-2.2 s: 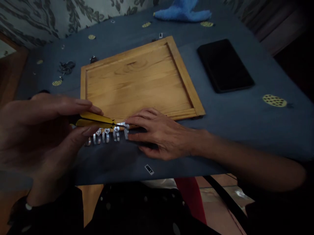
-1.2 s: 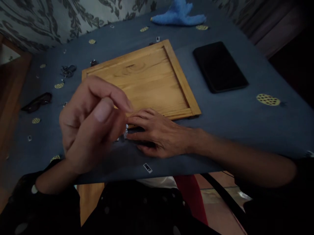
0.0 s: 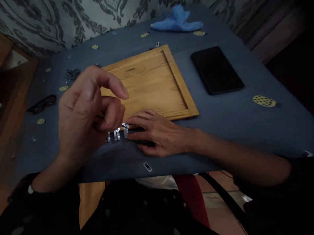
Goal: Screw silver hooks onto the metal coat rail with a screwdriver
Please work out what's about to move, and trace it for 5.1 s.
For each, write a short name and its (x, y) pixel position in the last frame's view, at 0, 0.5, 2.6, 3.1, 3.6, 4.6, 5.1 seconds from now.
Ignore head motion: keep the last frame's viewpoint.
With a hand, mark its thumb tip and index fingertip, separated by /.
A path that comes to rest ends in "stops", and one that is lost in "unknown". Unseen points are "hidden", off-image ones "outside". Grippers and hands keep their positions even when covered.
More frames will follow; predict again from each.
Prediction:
yellow-handled screwdriver: (102, 117) (91, 113) hidden hidden (102, 109) (104, 121) (103, 122)

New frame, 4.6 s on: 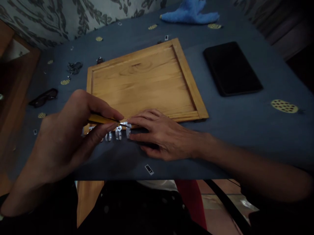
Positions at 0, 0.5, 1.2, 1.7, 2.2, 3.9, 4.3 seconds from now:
yellow-handled screwdriver: (105, 120) (105, 122) (101, 121) (102, 122) (104, 124) (91, 97) (107, 99)
left hand: (110, 120)/(112, 118) (108, 124)/(113, 119) (108, 122)/(109, 118) (108, 124)/(110, 121) (108, 126)/(113, 121) (98, 94)/(84, 88) (106, 93)/(97, 92)

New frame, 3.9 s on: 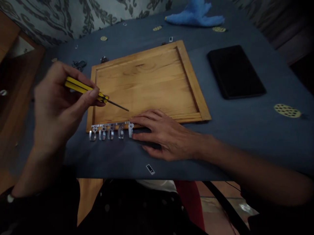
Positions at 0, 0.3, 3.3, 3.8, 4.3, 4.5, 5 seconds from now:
yellow-handled screwdriver: (96, 95) (111, 97) hidden hidden (99, 100) (109, 102) (116, 105)
left hand: (104, 92)/(90, 86) (110, 92)/(100, 91) unknown

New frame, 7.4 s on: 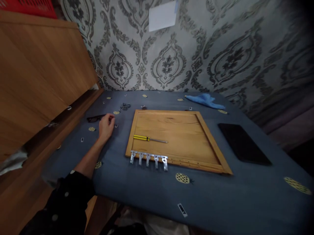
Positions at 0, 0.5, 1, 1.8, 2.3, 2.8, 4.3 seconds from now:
left hand: (116, 118)/(113, 114) (116, 114)/(113, 109) (122, 111)/(119, 107) stops

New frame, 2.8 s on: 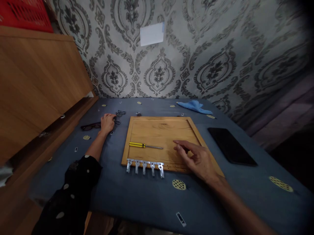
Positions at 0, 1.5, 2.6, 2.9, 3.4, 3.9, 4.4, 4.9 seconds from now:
silver hook: (117, 122) (116, 123) (115, 124) (116, 136) (114, 140) stops
left hand: (117, 120)/(115, 115) (116, 119)/(114, 115) (117, 127)/(117, 122) (115, 137)/(115, 132) (120, 127)/(120, 122) (112, 126)/(110, 122) (113, 132)/(112, 128) (95, 130)/(93, 126)

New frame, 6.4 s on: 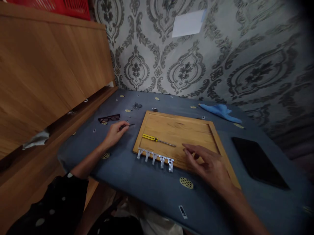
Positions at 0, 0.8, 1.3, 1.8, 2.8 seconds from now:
silver hook: (130, 125) (174, 149) (184, 166) (180, 167) (180, 167)
left hand: (131, 129)/(130, 125) (173, 143)/(177, 140) (171, 144)/(172, 140) (175, 173)/(182, 154) (179, 176)/(185, 157)
right hand: (186, 151)/(180, 146) (179, 157)/(175, 156) (184, 172)/(182, 177) (179, 172)/(177, 179) (180, 174)/(177, 180)

